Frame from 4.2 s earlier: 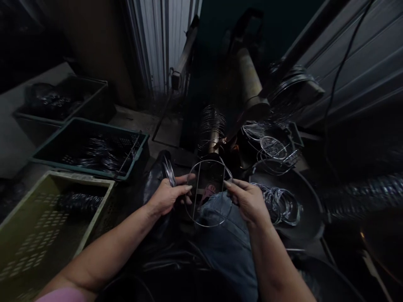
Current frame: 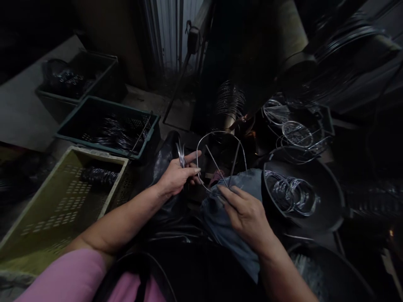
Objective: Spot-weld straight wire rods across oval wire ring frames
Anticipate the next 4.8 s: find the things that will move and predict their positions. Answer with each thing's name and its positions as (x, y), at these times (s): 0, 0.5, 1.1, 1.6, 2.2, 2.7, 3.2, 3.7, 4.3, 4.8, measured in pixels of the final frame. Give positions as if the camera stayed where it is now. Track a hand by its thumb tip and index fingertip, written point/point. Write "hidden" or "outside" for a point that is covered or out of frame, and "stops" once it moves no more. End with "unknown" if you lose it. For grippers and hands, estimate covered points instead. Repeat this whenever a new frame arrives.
oval wire ring frame: (221, 164) (226, 170) (243, 166) (247, 163) (253, 151) (249, 153) (219, 164) (223, 155) (226, 147) (228, 149)
bunch of wire rings: (181, 156) (186, 156) (201, 150) (204, 145) (210, 132) (203, 135) (178, 141) (180, 135) (182, 130) (178, 135)
bunch of straight wire rods: (217, 167) (217, 168) (221, 158) (218, 157) (225, 143) (244, 143) (215, 162) (219, 154) (224, 146) (236, 143)
left hand: (202, 170)/(202, 154) (206, 171)/(207, 155) (222, 169)/(224, 153) (224, 164)/(226, 149) (230, 150)/(233, 136) (221, 153)/(227, 140) (196, 160)/(202, 147) (199, 152)/(204, 139) (203, 146)/(209, 133) (198, 143)/(203, 135)
right hand: (226, 201)/(217, 187) (222, 203)/(217, 186) (223, 197)/(221, 177) (228, 192)/(219, 174) (234, 177)/(225, 160) (236, 190)/(232, 166) (227, 191)/(220, 179) (231, 181)/(223, 171) (237, 177)/(229, 164) (250, 172)/(237, 159)

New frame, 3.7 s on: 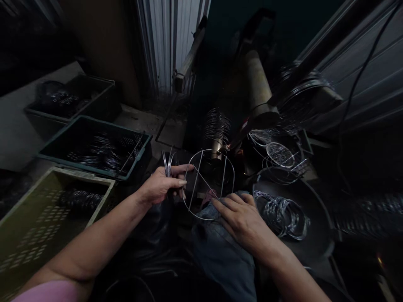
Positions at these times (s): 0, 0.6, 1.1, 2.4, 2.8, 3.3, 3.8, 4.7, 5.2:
oval wire ring frame: (210, 185) (212, 177) (215, 179) (213, 184) (214, 178) (225, 186) (234, 184) hidden hidden
oval wire ring frame: hidden hidden hidden hidden hidden hidden hidden (182, 204) (217, 203)
bunch of wire rings: (167, 164) (170, 160) (166, 164) (168, 166) (169, 163) (180, 160) (190, 156) (158, 192) (175, 192)
bunch of straight wire rods: (207, 183) (211, 175) (220, 176) (229, 174) (227, 167) (234, 173) (242, 174) (196, 201) (237, 210)
left hand: (187, 182)/(192, 168) (190, 177)/(196, 162) (186, 173)/(191, 164) (192, 179)/(194, 170) (194, 173)/(195, 164) (205, 177)/(208, 168) (214, 173)/(218, 165) (174, 210)/(181, 188) (193, 213)/(197, 198)
right hand: (219, 213)/(211, 201) (225, 208)/(216, 194) (235, 207)/(222, 193) (226, 170)/(230, 174) (226, 163)/(231, 165) (240, 175)/(245, 177) (250, 176)/(254, 176) (197, 201)/(197, 206) (228, 218)/(225, 215)

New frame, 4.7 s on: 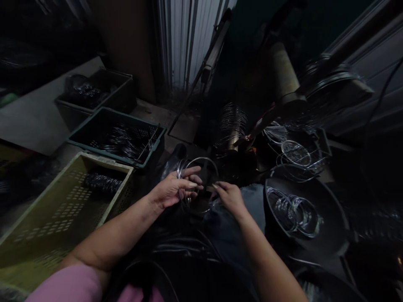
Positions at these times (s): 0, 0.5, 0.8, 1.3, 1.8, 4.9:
oval wire ring frame: (201, 186) (233, 187) (234, 186) (238, 184) (251, 175) (218, 182)
bunch of wire rings: (181, 172) (194, 175) (198, 172) (200, 169) (210, 160) (177, 171)
bunch of straight wire rods: (212, 185) (252, 195) (238, 189) (216, 178) (227, 170) hidden
left hand: (196, 188)/(201, 170) (211, 194)/(214, 182) (215, 190)/(216, 174) (219, 186)/(221, 172) (231, 177)/(233, 164) (202, 186)/(199, 170)
right hand: (214, 185)/(213, 190) (244, 201)/(240, 200) (261, 219)/(267, 196) (223, 208)/(216, 192) (232, 198)/(226, 183) (278, 224)/(277, 213)

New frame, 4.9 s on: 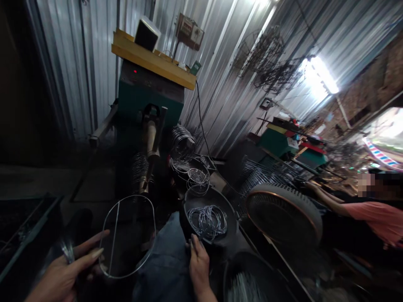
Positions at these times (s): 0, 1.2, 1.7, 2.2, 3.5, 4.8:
oval wire ring frame: (128, 236) hidden hidden (153, 249) (136, 224) (141, 211)
bunch of wire rings: (68, 252) hidden hidden (98, 264) (83, 230) (83, 226)
bunch of straight wire rods: hidden (189, 248) (188, 245) (194, 238) (131, 228) (137, 207)
right hand: (193, 243)/(191, 234) (180, 268)/(174, 256) (178, 269)/(173, 255) (194, 258)/(183, 243) (147, 250)/(139, 242) (150, 226)/(142, 220)

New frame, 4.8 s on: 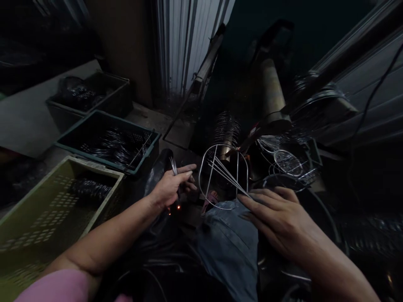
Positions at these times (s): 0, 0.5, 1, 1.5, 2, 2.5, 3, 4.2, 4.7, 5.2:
oval wire ring frame: (224, 177) (226, 177) (217, 198) (225, 179) (225, 175) (244, 184) (239, 178) hidden hidden hidden
oval wire ring frame: hidden hidden hidden hidden hidden hidden hidden (207, 214) (223, 229) (212, 223)
bunch of wire rings: (174, 166) (172, 185) (181, 169) (185, 156) (186, 155) (208, 154) (202, 159) (184, 198) (192, 205) (191, 203)
bunch of straight wire rods: (228, 175) (181, 169) (240, 179) (246, 158) (246, 157) (266, 164) (265, 161) (225, 195) hidden hidden
left hand: (193, 175)/(196, 167) (183, 180)/(192, 182) (202, 187)/(204, 181) (206, 168)/(208, 163) (207, 165)/(208, 161) (227, 170)/(230, 165) (215, 173)/(215, 162) (197, 224)/(208, 201) (201, 229)/(209, 214) (198, 222)/(205, 205)
right hand: (242, 208)/(231, 195) (203, 182)/(203, 185) (242, 190)/(237, 195) (247, 166)/(246, 167) (246, 163)/(246, 165) (268, 177)/(268, 177) (262, 171)/(264, 171) (222, 214)/(223, 211) unknown

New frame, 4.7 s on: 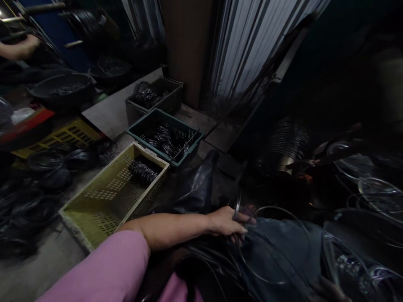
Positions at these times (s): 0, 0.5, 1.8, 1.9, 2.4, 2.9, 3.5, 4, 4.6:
oval wire ring frame: (275, 244) (261, 232) (317, 209) (318, 207) (328, 201) (316, 200) (277, 197) (285, 190) (292, 185)
bunch of wire rings: (237, 207) (238, 204) (263, 175) (265, 173) (270, 168) (261, 167) (237, 163) (240, 159) (245, 156)
bunch of straight wire rods: hidden hidden (277, 187) (276, 185) (286, 179) (310, 191) (264, 196) (270, 188) (281, 183)
left hand: (247, 234)/(256, 223) (246, 226)/(254, 212) (287, 201)/(288, 185) (288, 199)/(290, 183) (293, 192)/(297, 177) (281, 190)/(286, 177) (253, 187)/(259, 175) (257, 180)/(263, 168) (266, 175)/(271, 164)

